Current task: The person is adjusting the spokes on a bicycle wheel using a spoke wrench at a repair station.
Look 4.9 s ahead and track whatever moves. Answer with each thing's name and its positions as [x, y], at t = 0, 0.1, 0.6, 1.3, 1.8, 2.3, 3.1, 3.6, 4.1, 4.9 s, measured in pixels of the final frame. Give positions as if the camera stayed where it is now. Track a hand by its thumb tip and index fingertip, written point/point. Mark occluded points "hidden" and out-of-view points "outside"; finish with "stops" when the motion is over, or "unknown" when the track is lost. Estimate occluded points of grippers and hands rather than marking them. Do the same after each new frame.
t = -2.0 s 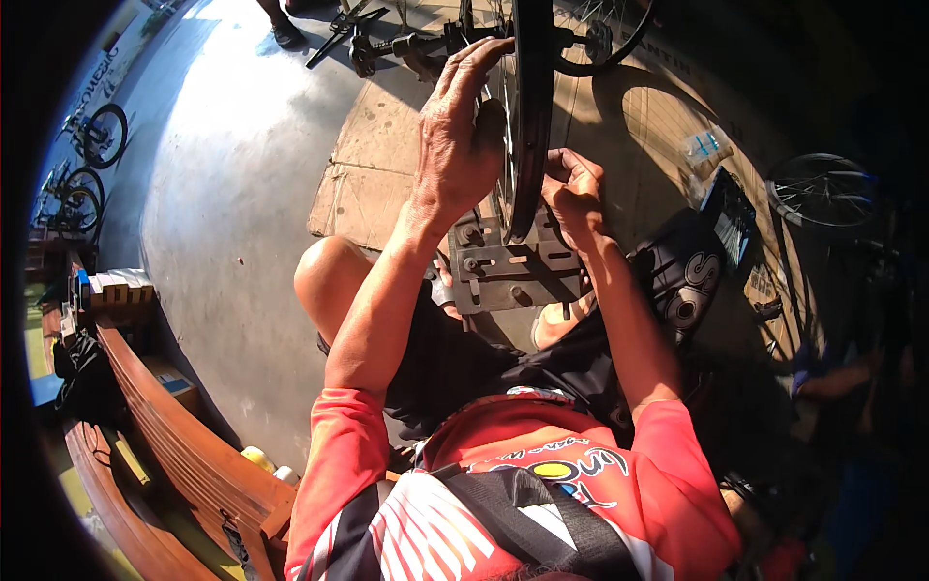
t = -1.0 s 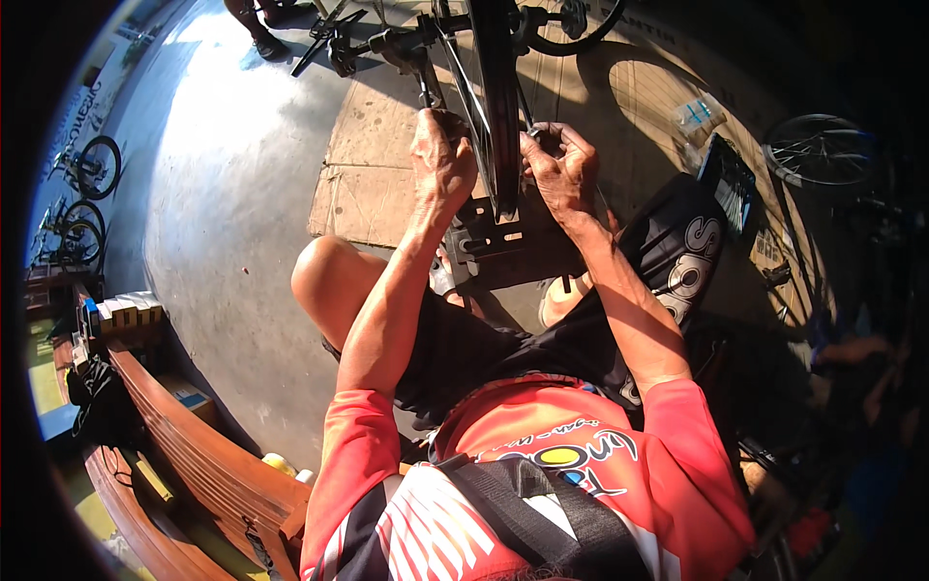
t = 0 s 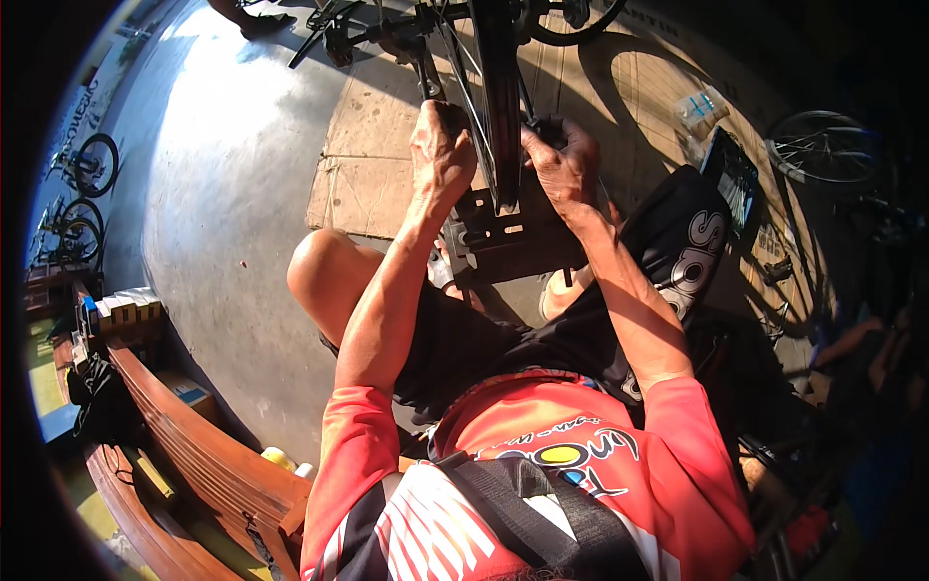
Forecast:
black-rimmed spoked bicycle wheel: [496, 80] [498, 81] [498, 83] [497, 85] [512, 76] [525, 70] [526, 74] [525, 74] [521, 76] [518, 68]
round silver spoke wrench: [534, 125] [535, 126] [533, 125] [531, 124] [540, 122] hidden hidden [489, 151] [484, 124] hidden
left hand: [462, 130]/[454, 115] [465, 128]/[456, 117] [471, 133]/[469, 114] [475, 138]/[471, 132] [491, 108]/[492, 105] [492, 113]/[493, 105] [495, 113]/[492, 116] [496, 114]/[489, 111] [477, 77]/[484, 110] [480, 74]/[483, 117]
right hand: [520, 127]/[529, 128] [520, 129]/[529, 132] [522, 127]/[531, 126] [517, 127]/[527, 127] [521, 127]/[529, 123] [519, 152]/[512, 148] [498, 152]/[496, 146] [478, 169]/[485, 155] [495, 100]/[495, 98] [517, 172]/[513, 167]

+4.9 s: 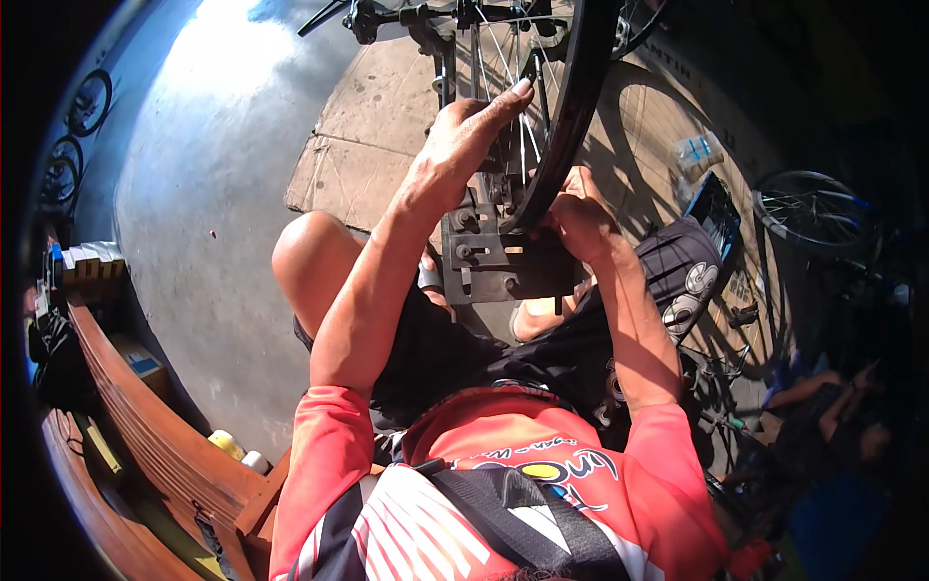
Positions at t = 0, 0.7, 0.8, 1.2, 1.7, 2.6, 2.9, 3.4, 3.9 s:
black-rimmed spoked bicycle wheel: [559, 90] [559, 96] [556, 95] [562, 91] [563, 93] [541, 32] [549, 46] [544, 80] [524, 84]
left hand: [522, 88]/[507, 130] [520, 78]/[507, 125] [506, 90]/[499, 118] [516, 128]/[522, 149] [514, 123]/[517, 149] [495, 129]/[495, 62] [498, 131]/[521, 55] [493, 128]/[529, 46] [472, 134]/[472, 131]
right hand: [531, 195]/[527, 188] [486, 182]/[498, 168] [507, 171]/[509, 165] [544, 166]/[541, 161] [527, 187]/[522, 185] [533, 175]/[532, 165] [544, 164]/[551, 163] stops

